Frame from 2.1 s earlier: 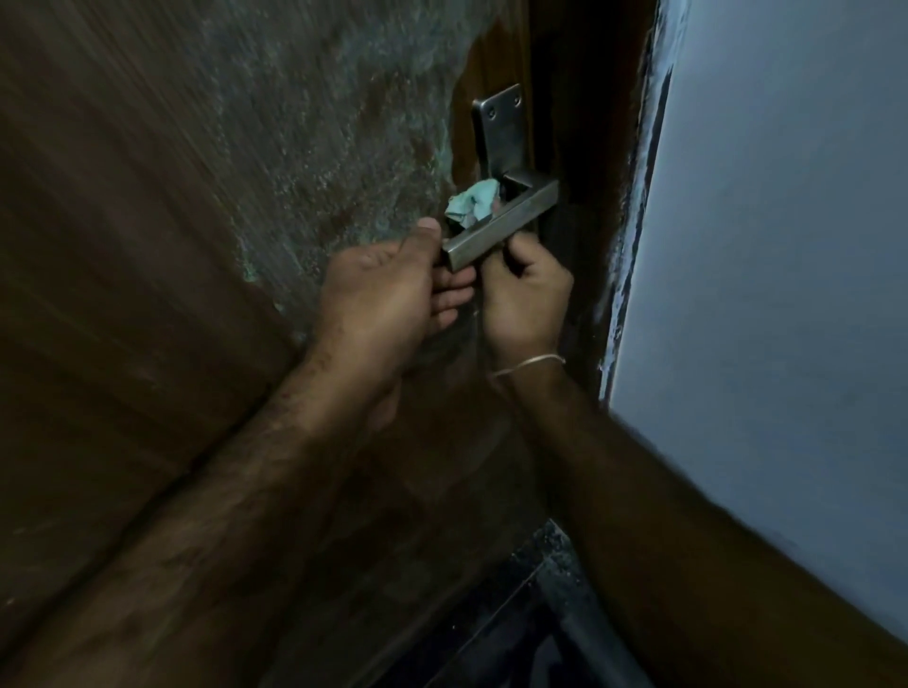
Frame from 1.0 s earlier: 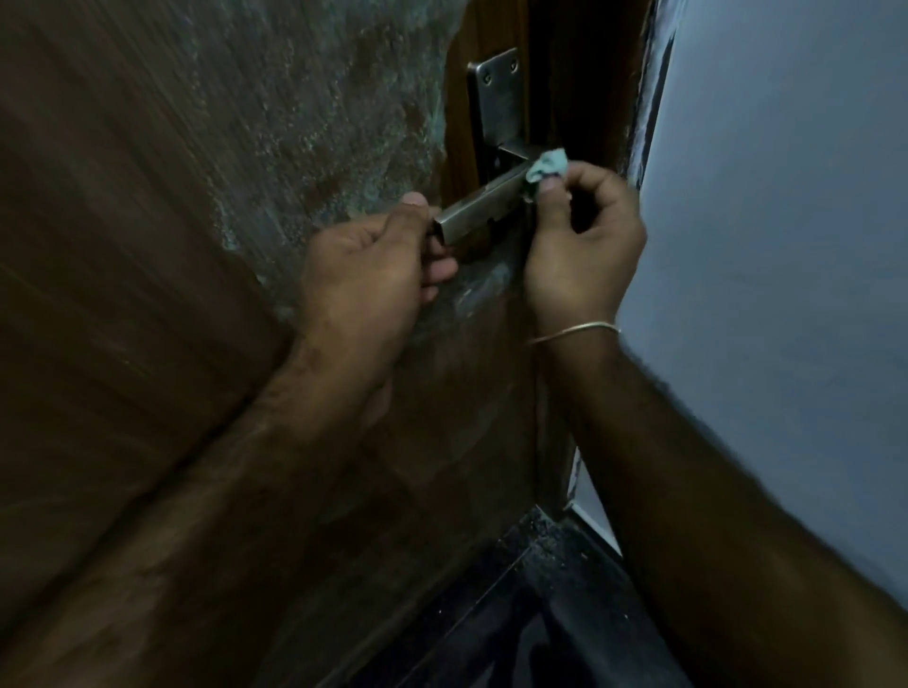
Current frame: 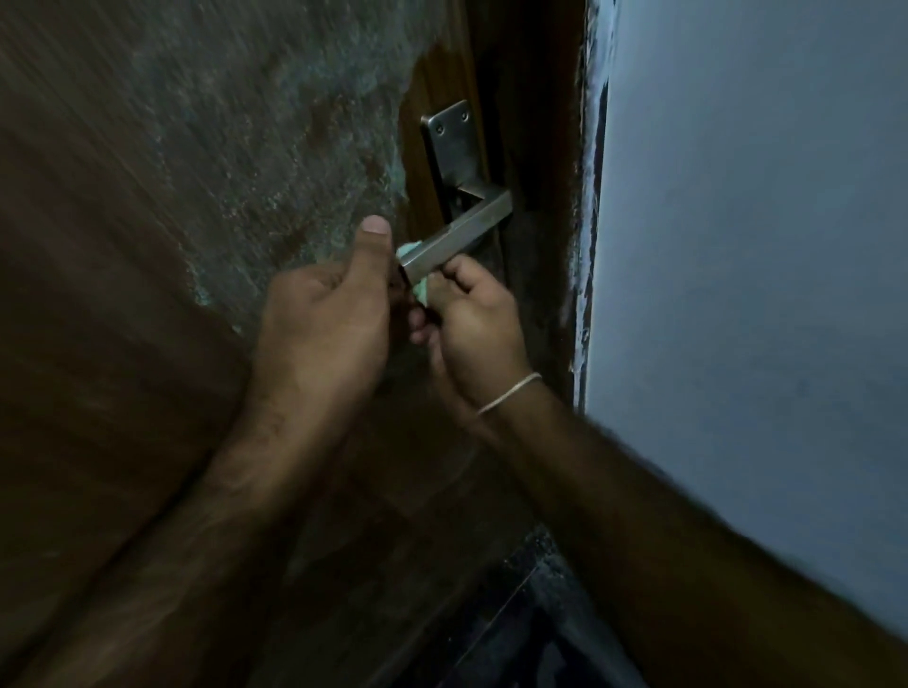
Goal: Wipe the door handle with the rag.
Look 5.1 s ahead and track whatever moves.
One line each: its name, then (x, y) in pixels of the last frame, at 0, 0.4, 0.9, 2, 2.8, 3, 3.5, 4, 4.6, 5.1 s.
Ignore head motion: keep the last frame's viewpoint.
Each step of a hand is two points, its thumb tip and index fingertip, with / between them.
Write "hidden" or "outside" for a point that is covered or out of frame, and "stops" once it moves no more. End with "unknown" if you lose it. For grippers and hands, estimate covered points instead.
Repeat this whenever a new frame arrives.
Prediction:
small light green rag: (416, 277) (446, 277) (449, 297) (492, 382) (484, 364) (485, 359) (490, 379) (487, 358) (477, 384) (519, 405)
left hand: (386, 208)/(429, 272) (390, 248)/(436, 276) (389, 284)/(405, 281) (482, 376)/(466, 344) (445, 345)/(448, 330) (453, 337)/(453, 317) (458, 335)/(459, 326) (480, 359)/(467, 333) (471, 320)/(460, 284) (482, 356)/(450, 324)
right hand: (423, 281)/(407, 264) (451, 287)/(443, 287) (459, 297)/(460, 284) (505, 362)/(497, 360) (519, 332)/(522, 303) (499, 349)/(498, 334) (495, 358)/(493, 359) (501, 342)/(486, 345) (584, 345)/(577, 334) (500, 362)/(509, 341)

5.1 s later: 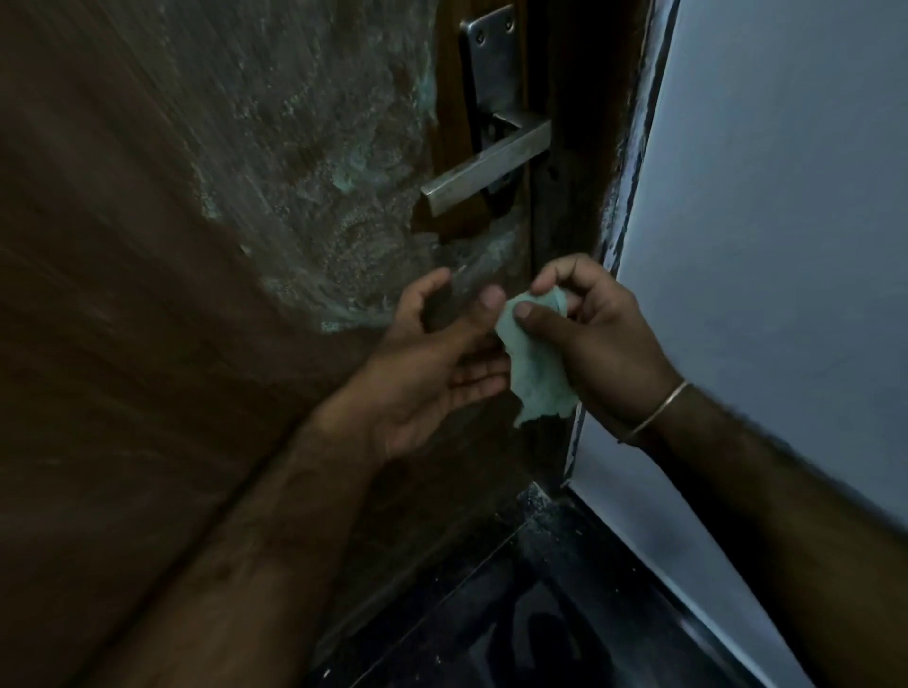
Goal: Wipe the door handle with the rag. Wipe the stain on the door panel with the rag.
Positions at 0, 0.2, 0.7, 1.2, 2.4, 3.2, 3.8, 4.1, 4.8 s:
small light green rag: (536, 357) (533, 329) (522, 316) (530, 309) outside outside outside outside outside
left hand: (504, 301)/(470, 269) (523, 335)/(511, 293) (478, 277)/(507, 288) (494, 308)/(499, 308) (477, 170)/(488, 146) (453, 149)/(466, 149) outside outside outside
right hand: (520, 312)/(532, 290) (522, 323)/(514, 280) (523, 281)/(514, 294) (545, 302)/(548, 299) outside outside outside outside outside

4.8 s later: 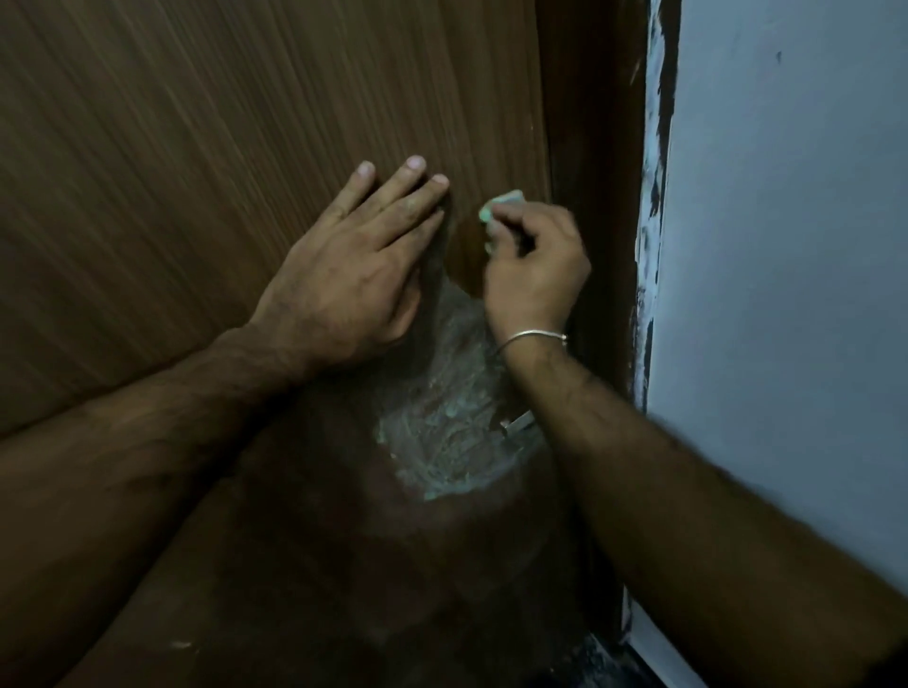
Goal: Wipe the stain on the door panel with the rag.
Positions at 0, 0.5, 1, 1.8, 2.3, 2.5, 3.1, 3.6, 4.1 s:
small light green rag: (498, 211) (490, 229) (515, 204) (477, 226) (424, 262) (415, 192) (488, 260) (478, 302) (401, 304)
left hand: (419, 266)/(432, 198) (418, 267)/(431, 200) (409, 269)/(434, 202) (370, 240)/(389, 191) (352, 247)/(379, 192) (356, 260)/(388, 205) (362, 260)/(382, 230) (359, 263)/(384, 230) (342, 334)/(364, 281)
right hand: (504, 231)/(502, 207) (496, 251)/(487, 232) (516, 231)/(512, 201) (488, 239)/(482, 216) (449, 281)/(427, 267) (436, 235)/(411, 223) (503, 274)/(490, 259) (495, 313)/(485, 298) (423, 317)/(407, 302)

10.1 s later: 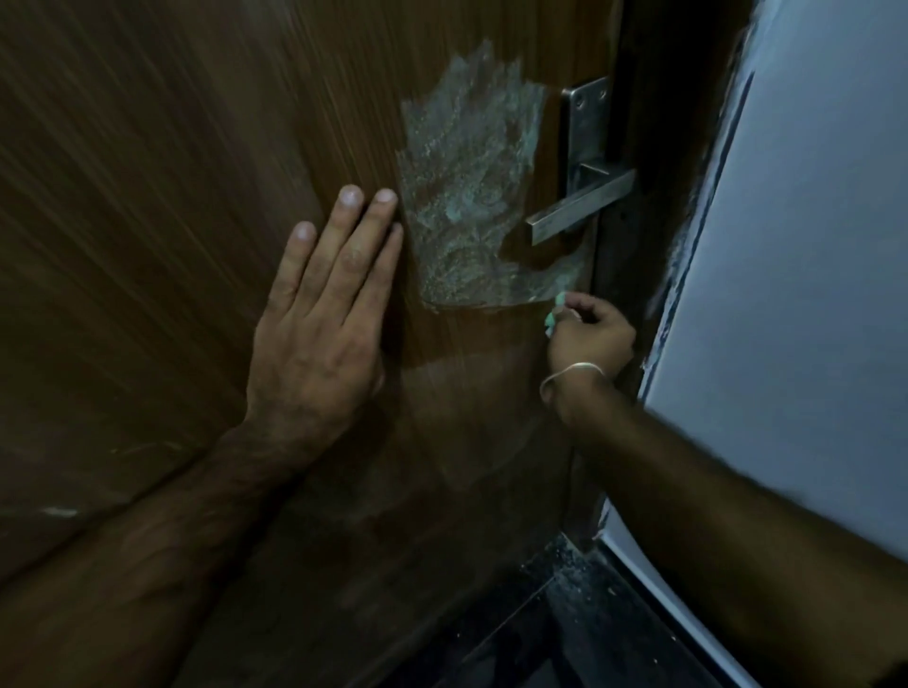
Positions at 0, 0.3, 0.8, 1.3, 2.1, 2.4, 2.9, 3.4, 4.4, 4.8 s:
small light green rag: (555, 314) (523, 338) (541, 380) (543, 398) (539, 389) (505, 403) (562, 430) (569, 405) (581, 427) (550, 408)
left hand: (366, 291)/(385, 212) (384, 321)/(400, 243) (526, 380)/(545, 372) (526, 375)/(542, 382) (508, 328)/(527, 334) (494, 315)/(511, 328) (526, 310)/(532, 328) (570, 429)/(543, 352) (597, 441)/(574, 405) (471, 333)/(511, 346)
right hand: (564, 311)/(567, 295) (530, 327)/(535, 310) (561, 385)/(568, 372) (564, 394)/(559, 387) (565, 415)/(548, 369) (616, 507)/(601, 509) (565, 387)/(586, 372) (575, 432)/(583, 309) (579, 383)/(558, 391) (592, 422)/(565, 424)

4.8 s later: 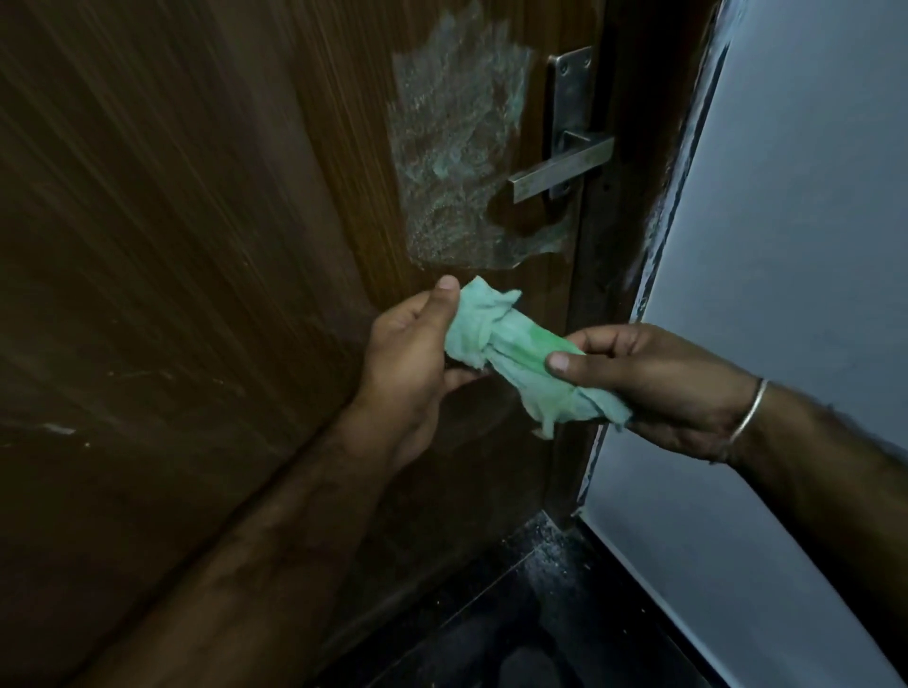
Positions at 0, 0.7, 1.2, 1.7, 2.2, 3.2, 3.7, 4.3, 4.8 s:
small light green rag: (522, 355) (511, 398) (525, 379) (519, 416) (532, 378) (503, 329) (528, 331) (529, 293) (530, 261)
left hand: (451, 281)/(488, 297) (490, 328)/(505, 342) (489, 340)/(488, 325) (485, 344)/(506, 330) (490, 348)/(499, 346) (499, 307)/(522, 302) (526, 312)/(540, 297) (530, 299)/(522, 273) (498, 248)/(498, 229)
right hand: (559, 365)/(536, 373) (534, 371)/(549, 354) (557, 338)/(542, 340) (543, 352)/(533, 368) (548, 370)/(565, 360) (524, 324)/(515, 280) (556, 326)/(561, 270) (541, 288)/(534, 283) (528, 257)/(530, 251)

